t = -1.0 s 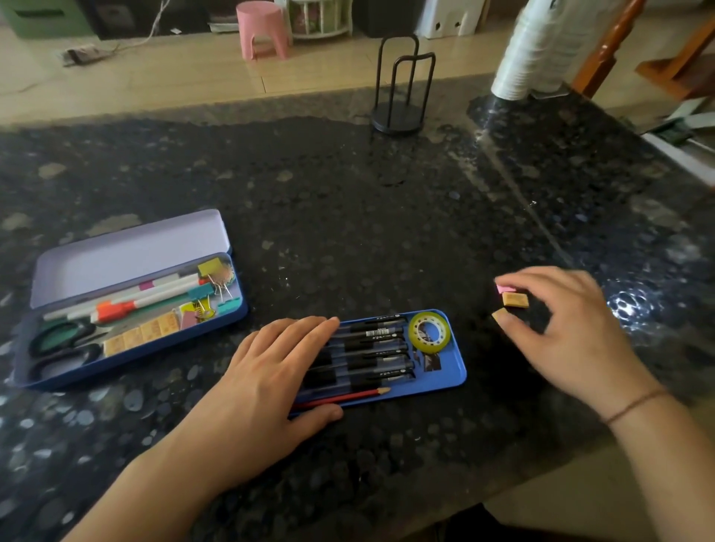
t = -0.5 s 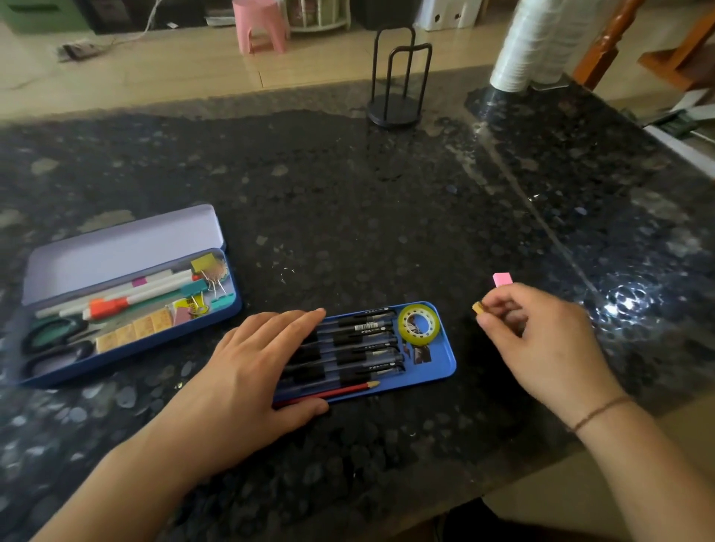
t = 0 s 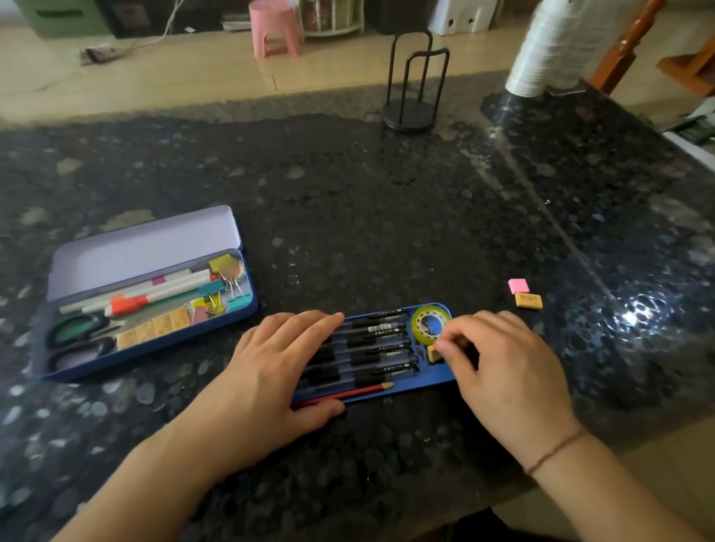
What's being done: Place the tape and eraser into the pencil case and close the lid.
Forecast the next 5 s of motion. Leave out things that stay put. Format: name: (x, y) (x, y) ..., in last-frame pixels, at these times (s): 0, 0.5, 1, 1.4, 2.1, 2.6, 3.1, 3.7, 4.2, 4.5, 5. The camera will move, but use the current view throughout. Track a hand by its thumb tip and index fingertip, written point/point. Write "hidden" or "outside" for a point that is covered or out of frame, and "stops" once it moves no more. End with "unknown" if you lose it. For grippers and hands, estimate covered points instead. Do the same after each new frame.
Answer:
tan eraser: (528, 301) (528, 301) (528, 301) (471, 336) (452, 356) stops
pink eraser: (518, 286) (518, 286) (518, 286) (518, 286) (518, 286) (440, 361) (457, 405) (435, 366) stops
left hand: (347, 409)/(344, 308) (345, 407)/(344, 308) (345, 407)/(344, 308) (346, 405)/(343, 308) (346, 405)/(344, 308) (348, 405)/(346, 308) (347, 404)/(345, 309) (347, 405)/(347, 312) (346, 409)/(345, 309) (347, 411)/(345, 308) (330, 417)/(325, 299)
right hand: (436, 348)/(440, 344) (422, 373)/(436, 360) (503, 311)/(512, 278) (481, 351)/(478, 336) (503, 303)/(511, 276) (446, 353)/(427, 350) (452, 447)/(464, 404) (438, 358)/(426, 361) (435, 370)/(432, 351) (433, 377)/(428, 369) (428, 369)/(417, 350)

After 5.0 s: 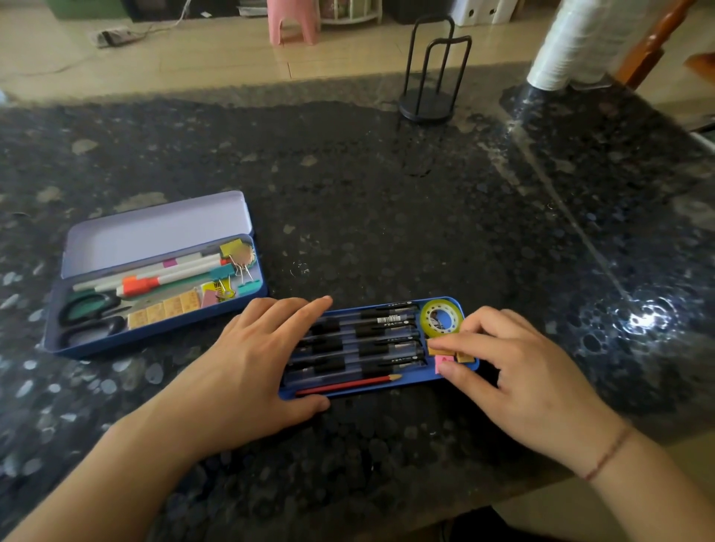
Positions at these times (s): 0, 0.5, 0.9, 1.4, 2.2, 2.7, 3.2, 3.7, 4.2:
tan eraser: (439, 349) (439, 349) (439, 349) (349, 284) (217, 273) (223, 277) (209, 275) (230, 296) (229, 295)
tan eraser: (465, 358) (465, 358) (465, 358) (368, 281) (231, 267) (242, 273) (245, 283) (249, 295) (248, 294)
pink eraser: (444, 364) (452, 360) (452, 365) (366, 299) (230, 286) (231, 289) (217, 287) (235, 312) (235, 310)
blue tray with pens and tape: (380, 348) (380, 348) (377, 348) (279, 291) (149, 285) (155, 288) (144, 287) (164, 300) (166, 300)
blue pencil case with hinged lid: (156, 285) (156, 285) (156, 285) (156, 285) (156, 285) (156, 285) (149, 273) (168, 284) (165, 291)
left hand: (337, 406)/(337, 288) (338, 405)/(337, 286) (330, 402)/(326, 275) (207, 360)/(193, 230) (91, 341)/(57, 244) (103, 337)/(60, 236) outside/(32, 237) (12, 250)/(46, 250) outside/(54, 250)
right hand: (439, 362)/(427, 343) (434, 358)/(425, 337) (465, 326)/(465, 312) (380, 255)/(383, 243) (230, 262)/(238, 244) (226, 277)/(245, 243) (183, 231)/(247, 200) (227, 218)/(234, 241) (252, 179)/(246, 205)

